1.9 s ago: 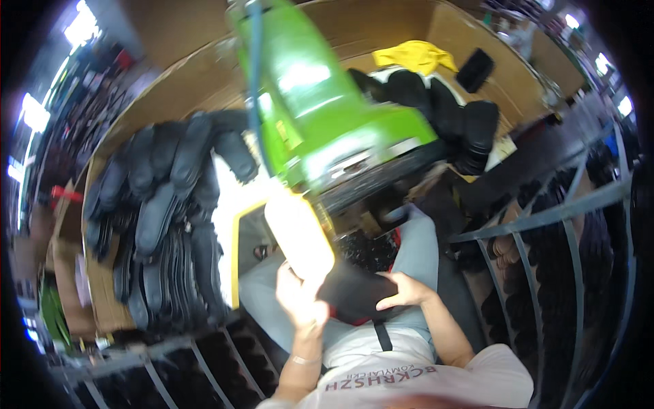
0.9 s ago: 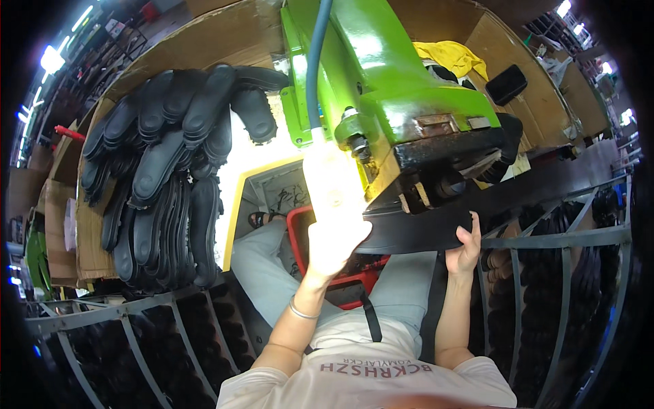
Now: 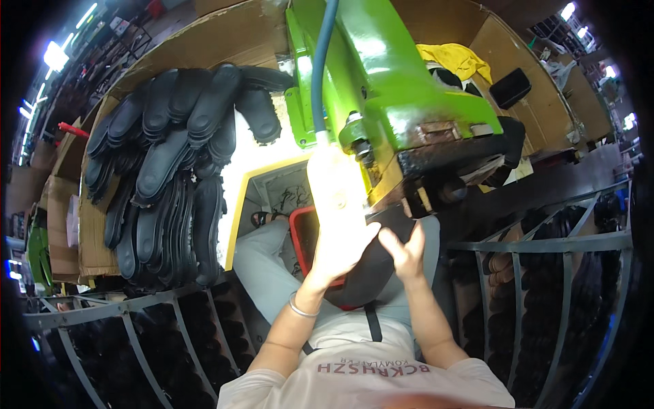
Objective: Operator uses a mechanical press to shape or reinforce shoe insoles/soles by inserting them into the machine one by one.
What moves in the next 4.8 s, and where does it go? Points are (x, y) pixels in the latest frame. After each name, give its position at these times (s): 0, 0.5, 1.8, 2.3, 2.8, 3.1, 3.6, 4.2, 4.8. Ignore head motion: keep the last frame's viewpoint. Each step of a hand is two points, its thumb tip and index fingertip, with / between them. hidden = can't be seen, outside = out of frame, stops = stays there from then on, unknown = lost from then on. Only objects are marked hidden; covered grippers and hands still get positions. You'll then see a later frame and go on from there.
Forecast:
black shoe sole: (370, 261) (377, 257) (329, 247) (356, 239) (356, 262) (389, 262) (485, 213) (445, 239) (446, 242)
left hand: (370, 235)/(366, 222) (366, 232)/(363, 222) (295, 260)/(285, 253) (318, 237)/(314, 226) (334, 293)/(325, 290) (373, 292)/(366, 285) (385, 247)/(389, 242) (434, 238)/(432, 221) (439, 235)/(435, 216)
right hand: (383, 236)/(392, 213) (359, 308)/(358, 293) (399, 224)/(403, 198) (433, 199)/(434, 181) (364, 228)/(384, 192) (388, 237)/(399, 209) (517, 225)/(513, 215) (449, 246)/(444, 237) (433, 272)/(429, 253)

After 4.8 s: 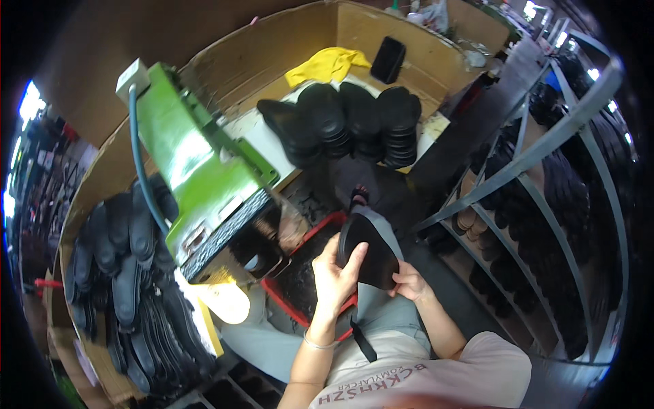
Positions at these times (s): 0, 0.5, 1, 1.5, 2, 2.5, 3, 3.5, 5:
black shoe sole: (369, 253) (427, 94) (383, 93) (304, 104) (268, 115) stops
black shoe sole: (177, 217) (177, 217) (177, 217) (177, 217) (185, 218) (294, 308) (327, 290) (345, 267) (283, 315)
left hand: (365, 246)/(354, 231) (369, 214)/(366, 202) (307, 289)/(308, 286) (233, 266)/(228, 262) (210, 233)/(186, 234) (272, 328)/(251, 289) (318, 262)/(312, 269) (309, 272)/(304, 269) (283, 337)/(275, 327)
right hand: (394, 272)/(384, 256) (415, 128)/(429, 113) (385, 131)/(397, 113) (333, 127)/(345, 107) (338, 240)/(340, 220) (338, 292)/(330, 276) (346, 319)/(340, 306) (391, 242)/(390, 226) (295, 275)/(291, 253)

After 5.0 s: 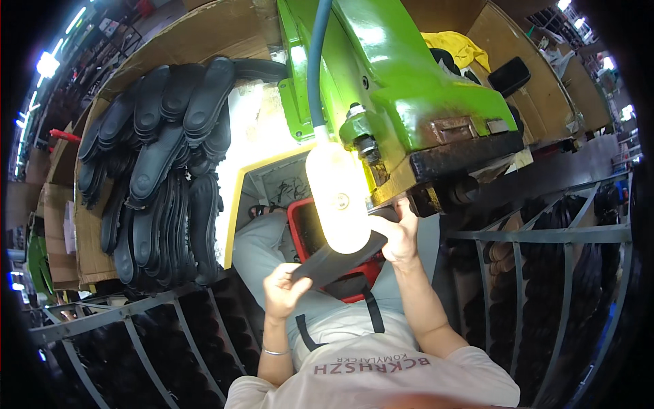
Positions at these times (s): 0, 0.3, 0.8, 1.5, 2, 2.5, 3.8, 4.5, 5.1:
black shoe sole: (339, 258) (366, 251) (386, 255) (402, 244) (410, 245) (404, 246) (413, 228) (386, 244) (364, 260)
left hand: (312, 278)/(307, 264) (375, 231)/(368, 222) (369, 233)/(368, 228) (367, 232)/(358, 217) (383, 214)/(373, 214) (386, 213)/(370, 226) (360, 234)/(348, 218) (388, 230)/(381, 222) (369, 229)/(365, 220)
right hand: (366, 222)/(372, 198) (379, 224)/(387, 198) (389, 291)/(389, 277) (429, 269)/(428, 258) (413, 279)/(411, 265) (398, 280)/(396, 267) (455, 214)/(455, 205) (411, 225)/(412, 217) (384, 234)/(391, 225)

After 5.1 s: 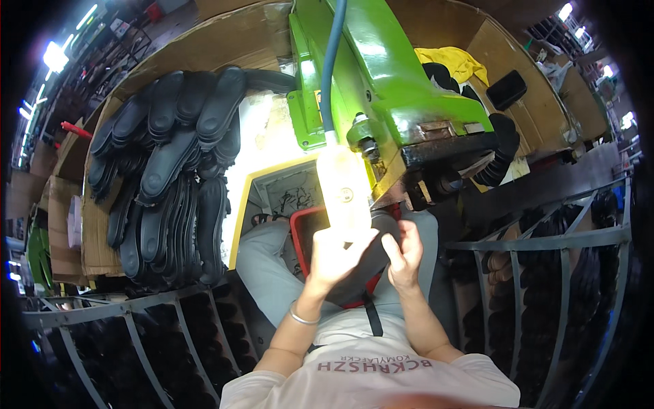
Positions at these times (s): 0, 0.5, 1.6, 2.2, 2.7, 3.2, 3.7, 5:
black shoe sole: (365, 261) (410, 241) (395, 233) (352, 254) (360, 258) (375, 264) (401, 261) (520, 344)
left hand: (370, 233)/(366, 224) (369, 236)/(364, 222) (362, 232)/(357, 221) (332, 266)/(326, 255) (348, 269)/(338, 264) (347, 273)/(357, 273) (377, 267)/(381, 264) (392, 236)/(390, 239)
right hand: (384, 239)/(390, 231) (449, 251)/(447, 245) (452, 199)/(449, 201) (382, 225)/(383, 215) (368, 233)/(370, 220) (418, 291)/(424, 288) (433, 275)/(445, 270) (499, 365)/(500, 361)

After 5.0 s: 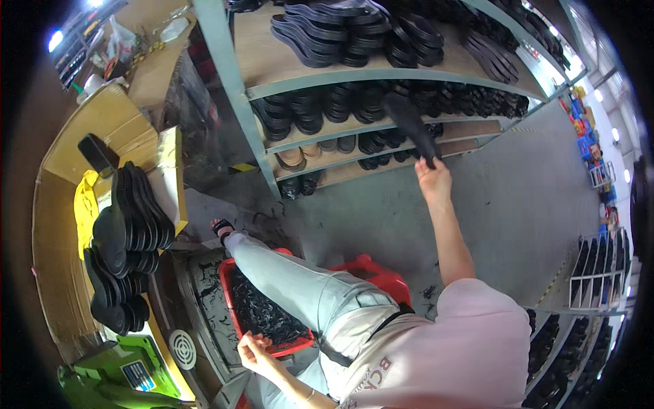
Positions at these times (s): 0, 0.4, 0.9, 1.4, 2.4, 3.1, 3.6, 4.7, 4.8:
black shoe sole: (411, 125) (451, 93) hidden hidden hidden hidden hidden hidden hidden
black shoe sole: hidden hidden hidden hidden outside outside (266, 389) (226, 341) (227, 357)
left hand: (245, 337)/(250, 334) (260, 326)/(264, 327) (253, 332)/(257, 333) (251, 326)/(254, 325) outside outside outside (231, 389)/(224, 389) (231, 402)/(222, 400)
right hand: (433, 158)/(428, 155) (459, 102)/(456, 102) (434, 77)/(450, 75) (424, 66)/(427, 62) (257, 287)/(248, 280) (114, 283)/(111, 286) (277, 362)/(256, 356) (196, 305)/(175, 284) (183, 320)/(164, 303)

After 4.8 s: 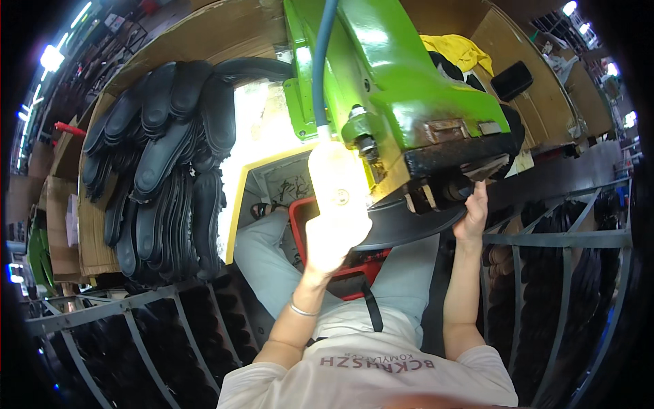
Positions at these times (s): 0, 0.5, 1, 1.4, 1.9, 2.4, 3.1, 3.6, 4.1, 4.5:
black shoe sole: (406, 222) (335, 253) (381, 224) (336, 252) (380, 249) (412, 238) (402, 254) (407, 227) (337, 246) (373, 250)
left hand: (363, 225)/(356, 210) (298, 268)/(294, 260) (341, 227)/(337, 210) (299, 270)/(291, 257) (377, 213)/(370, 217) (368, 234)/(362, 222) (381, 213)/(374, 206) (359, 236)/(351, 214) (296, 256)/(285, 251) (380, 282)/(375, 272)
right hand: (461, 192)/(468, 171) (385, 216)/(388, 191) (438, 196)/(443, 179) (385, 214)/(390, 192) (374, 286)/(377, 262) (463, 247)/(460, 234) (402, 297)/(400, 278) (461, 210)/(458, 198) (389, 219)/(394, 203) (375, 223)/(384, 212)

